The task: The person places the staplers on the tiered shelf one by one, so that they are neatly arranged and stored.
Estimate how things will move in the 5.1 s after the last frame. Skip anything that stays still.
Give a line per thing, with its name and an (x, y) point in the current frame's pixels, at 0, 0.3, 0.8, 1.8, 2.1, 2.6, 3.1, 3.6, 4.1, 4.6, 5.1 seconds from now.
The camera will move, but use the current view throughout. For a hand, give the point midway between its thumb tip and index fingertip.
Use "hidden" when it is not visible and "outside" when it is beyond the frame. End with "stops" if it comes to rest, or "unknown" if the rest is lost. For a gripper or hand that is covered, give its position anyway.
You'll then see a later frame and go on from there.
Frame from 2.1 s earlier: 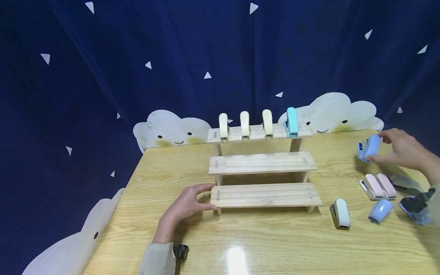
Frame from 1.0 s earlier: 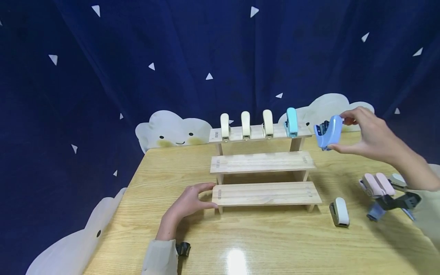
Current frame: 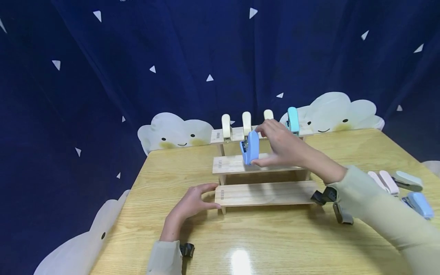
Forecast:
long light blue stapler: (250, 147) (239, 155) (232, 158) stops
small white stapler: (343, 214) (343, 214) (343, 214) (343, 214) (343, 214) (343, 214) (343, 214) (343, 214) (343, 209) (341, 196) (320, 179)
right hand: (256, 148) (243, 155) (234, 160) (234, 155) (258, 151) (304, 167) (332, 192) (343, 208) (344, 210) (344, 197) (324, 179)

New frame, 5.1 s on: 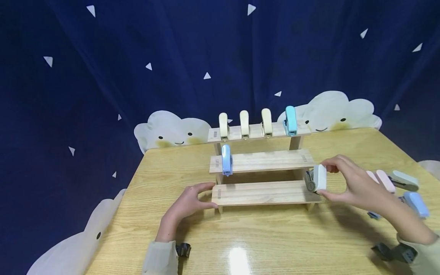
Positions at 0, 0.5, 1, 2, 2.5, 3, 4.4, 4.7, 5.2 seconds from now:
small white stapler: (317, 179) (278, 163) (255, 158) (249, 157) stops
small periwinkle blue stapler: (374, 214) (374, 214) (374, 214) (374, 214) (374, 214) (374, 214) (384, 204) (378, 199) (358, 177)
right hand: (321, 179) (282, 162) (258, 157) (258, 153) (310, 157) (356, 176) (383, 205) (378, 201) (359, 181)

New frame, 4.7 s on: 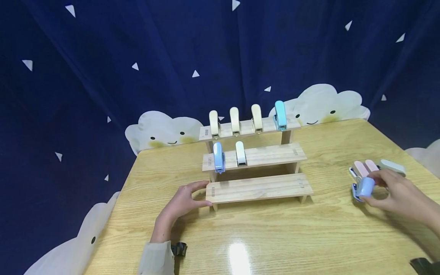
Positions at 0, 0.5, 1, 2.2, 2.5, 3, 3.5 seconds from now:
small periwinkle blue stapler: (364, 189) (344, 169) (306, 153) (263, 152) stops
right hand: (367, 191) (348, 172) (310, 153) (265, 152) (263, 151) (286, 144) (340, 153)

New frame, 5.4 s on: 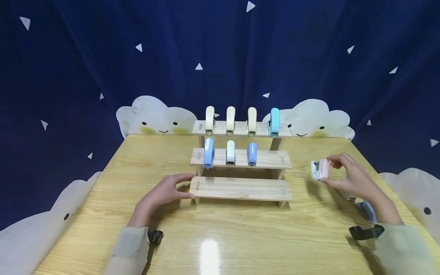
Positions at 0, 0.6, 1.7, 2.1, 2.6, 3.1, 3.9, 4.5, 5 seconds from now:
small pink stapler: (320, 170) (287, 155) (274, 155) stops
small pink stapler: (349, 195) (349, 195) (349, 195) (349, 195) (349, 195) (349, 195) (343, 187) (326, 174) (303, 161)
right hand: (326, 171) (295, 155) (277, 155) (287, 152) (326, 162) (344, 181) (346, 188) (333, 177) (311, 164)

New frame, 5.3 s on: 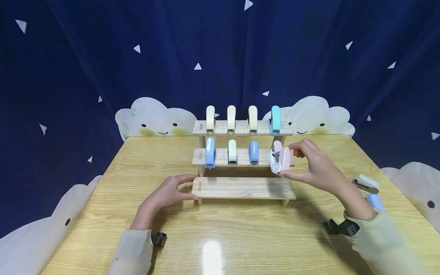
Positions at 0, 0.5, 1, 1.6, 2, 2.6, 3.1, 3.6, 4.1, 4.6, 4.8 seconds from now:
small pink stapler: (281, 160) (238, 173) (218, 184) (213, 184) stops
right hand: (285, 162) (244, 175) (221, 185) (214, 185) (212, 183) (260, 168) (317, 173) (351, 185) (370, 200) (375, 206) (376, 207)

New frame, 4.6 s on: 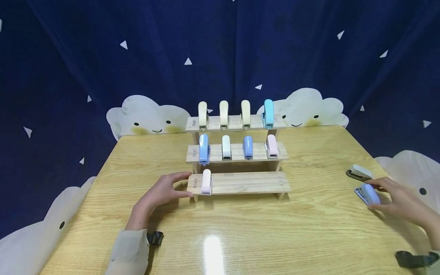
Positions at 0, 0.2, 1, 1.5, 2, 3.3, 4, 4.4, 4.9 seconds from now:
small periwinkle blue stapler: (368, 196) (368, 196) (345, 183) (307, 176) (273, 178) (237, 180) stops
right hand: (368, 196) (370, 197) (349, 185) (311, 178) (276, 179) (238, 182) (249, 171) (294, 158) (339, 163)

